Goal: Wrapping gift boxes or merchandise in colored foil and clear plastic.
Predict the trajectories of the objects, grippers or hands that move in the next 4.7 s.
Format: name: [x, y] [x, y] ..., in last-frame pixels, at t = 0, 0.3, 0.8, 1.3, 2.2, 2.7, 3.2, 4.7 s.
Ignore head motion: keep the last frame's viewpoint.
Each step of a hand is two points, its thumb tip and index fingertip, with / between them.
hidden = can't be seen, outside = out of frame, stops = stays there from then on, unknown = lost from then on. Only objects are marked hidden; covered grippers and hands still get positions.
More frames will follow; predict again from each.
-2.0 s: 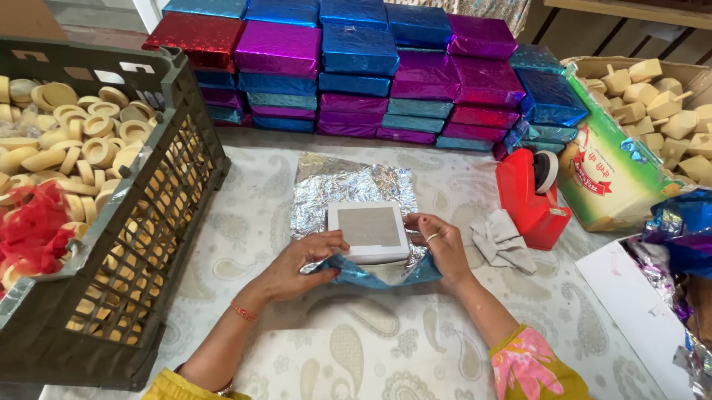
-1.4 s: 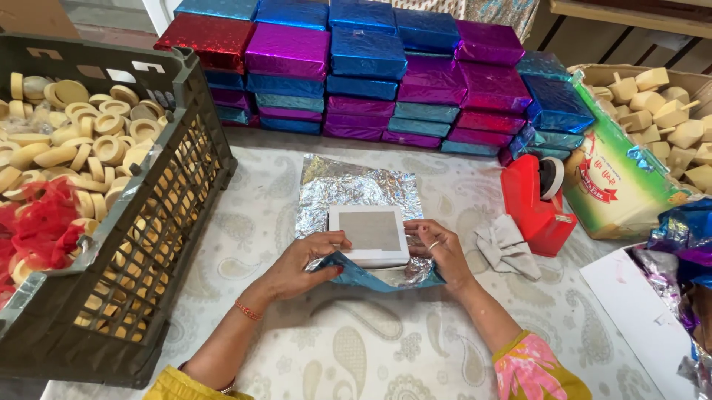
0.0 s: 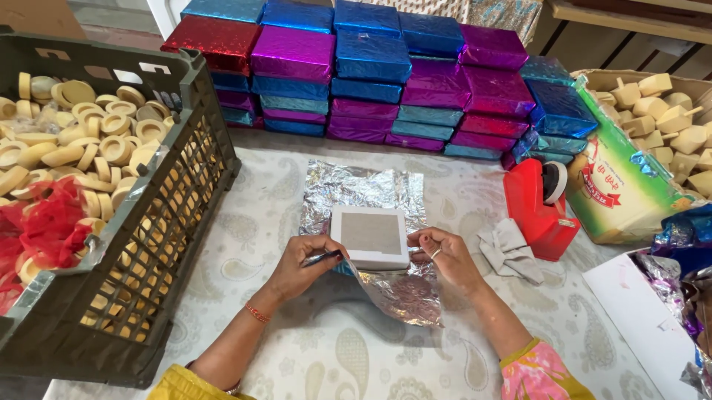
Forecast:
small white box with grey panel: [370, 237] [364, 226] [364, 226] [364, 226] [366, 218] [370, 226] [369, 225] [377, 226]
left hand: [338, 260]/[341, 260] [338, 249]/[341, 249] [332, 233]/[332, 240] [332, 238]/[335, 219] [335, 239]/[336, 238] [357, 259]/[351, 226] [346, 253]/[342, 250] [364, 258]/[358, 235]
right hand: [423, 237]/[409, 239] [422, 240]/[411, 236] [415, 272]/[414, 252] [423, 235]/[421, 237] [432, 226]/[426, 229] [433, 224]/[427, 228] [439, 220]/[457, 203] [391, 261]/[386, 239]

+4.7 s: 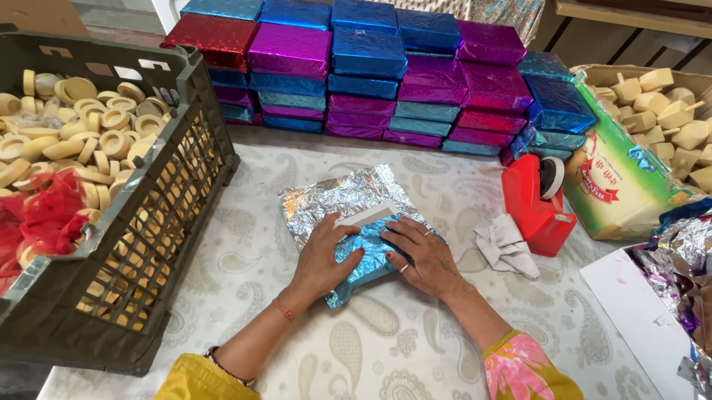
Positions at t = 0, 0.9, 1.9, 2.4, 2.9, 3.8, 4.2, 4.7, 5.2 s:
small white box with grey panel: [367, 217] [361, 219] [369, 234] [376, 238] hidden hidden hidden hidden hidden
blue and silver foil wrapping sheet: [363, 236] [361, 236] [365, 248] [369, 248] [374, 249] [380, 258] stops
left hand: [360, 253]/[355, 230] [352, 248]/[341, 209] [352, 259]/[350, 222] [356, 193]/[353, 174] [364, 194]/[362, 193] [378, 271]/[381, 248] [388, 296]/[382, 250] [388, 296]/[382, 257] [388, 294]/[383, 261]
right hand: [387, 255]/[383, 234] [397, 241]/[402, 214] [381, 268]/[375, 254] [382, 268]/[377, 255] [384, 266]/[378, 254] [388, 265]/[386, 256] [389, 268]/[390, 257] [432, 243]/[419, 230] [446, 246]/[440, 243]

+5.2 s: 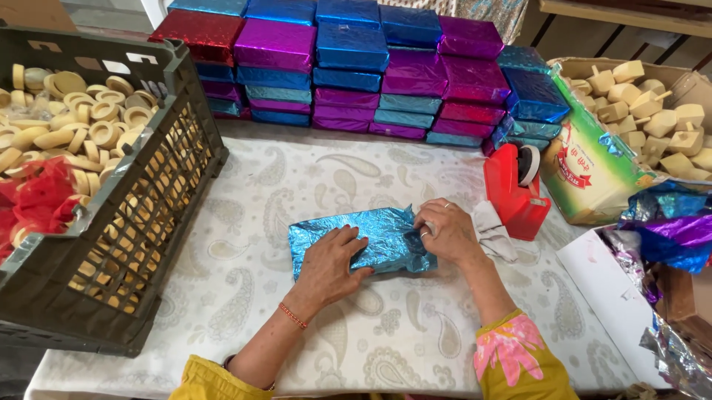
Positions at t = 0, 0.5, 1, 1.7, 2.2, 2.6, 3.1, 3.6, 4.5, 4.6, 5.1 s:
blue and silver foil wrapping sheet: [362, 241] [360, 242] [364, 241] [364, 240] [355, 239] [359, 239] [359, 244] [359, 239] [358, 228] stops
left hand: [370, 273]/[364, 242] [369, 274]/[365, 243] [370, 274]/[366, 243] [370, 272]/[366, 241] [369, 273]/[366, 243] [363, 269]/[361, 245] [311, 226]/[309, 216] [372, 276]/[364, 228] [365, 258]/[360, 230] [365, 259]/[359, 232] [358, 259]/[354, 235]
right hand: [425, 228]/[420, 225] [378, 235]/[376, 211] [432, 215]/[422, 195] [437, 205]/[437, 198] [375, 252]/[373, 233] [372, 275]/[367, 236] [373, 275]/[368, 239] [377, 272]/[371, 238] [376, 250]/[372, 216] [375, 260]/[370, 223] [376, 256]/[373, 225]

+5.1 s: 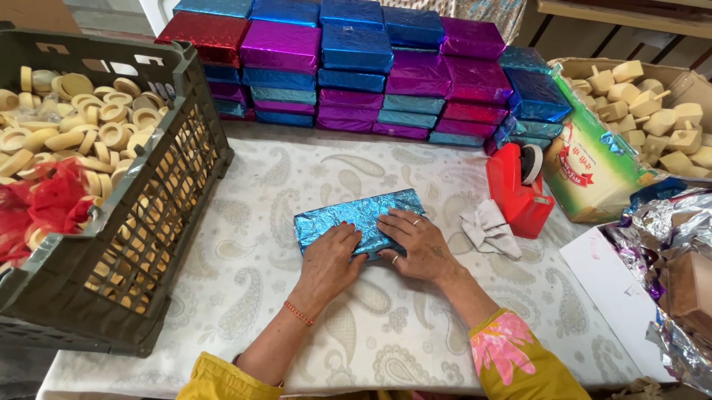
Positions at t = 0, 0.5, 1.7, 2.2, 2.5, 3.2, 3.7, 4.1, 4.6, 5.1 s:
right hand: [382, 254]/[379, 224] [443, 198]/[446, 194] [541, 184]/[541, 190] [543, 195]/[545, 188] [544, 201]/[554, 195] [562, 202]/[546, 212] [541, 211]/[539, 213] stops

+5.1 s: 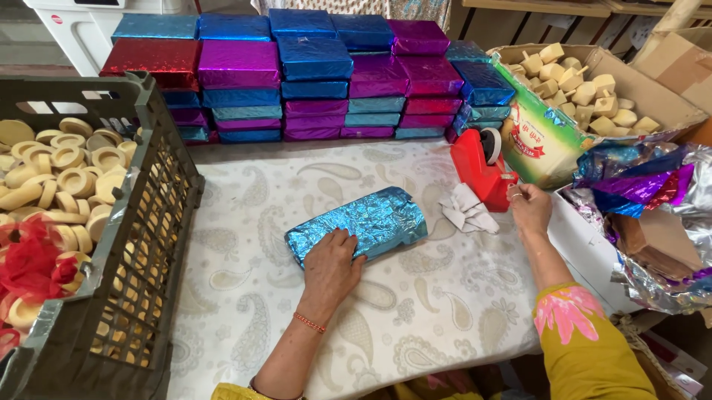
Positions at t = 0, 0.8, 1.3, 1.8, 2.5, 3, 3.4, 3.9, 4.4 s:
piece of clear tape: [511, 187] [511, 187] [512, 198] [390, 218] [365, 234] [375, 237] hidden hidden hidden
left hand: [363, 260]/[355, 245] [362, 260]/[355, 245] [363, 260]/[356, 245] [363, 262]/[354, 249] [362, 262]/[353, 248] [363, 262]/[355, 244] [365, 262]/[356, 244] [355, 234]/[343, 213] [351, 234]/[339, 212]
right hand: [510, 187]/[510, 189] [511, 187]/[512, 190] [512, 196]/[509, 198] [391, 217]/[388, 220] [361, 232]/[375, 236] [377, 237]/[407, 241] [418, 239]/[438, 245] [427, 188]/[426, 204] [435, 190]/[429, 210]

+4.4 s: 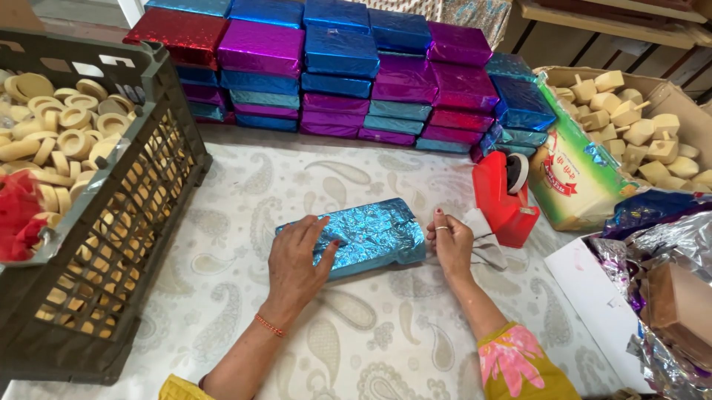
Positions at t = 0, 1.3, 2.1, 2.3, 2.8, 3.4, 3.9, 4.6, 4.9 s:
left hand: [334, 243]/[325, 218] [342, 278]/[337, 253] [343, 275]/[338, 251] [344, 275]/[338, 251] [346, 270]/[342, 243] [339, 270]/[328, 253] stops
right hand: [439, 211]/[429, 230] [376, 269]/[378, 233] [376, 269]/[381, 231] [381, 263]/[388, 227] [373, 267]/[370, 236] [382, 256]/[379, 237] [381, 256]/[393, 217] [385, 260]/[395, 223] [424, 224]/[429, 210]

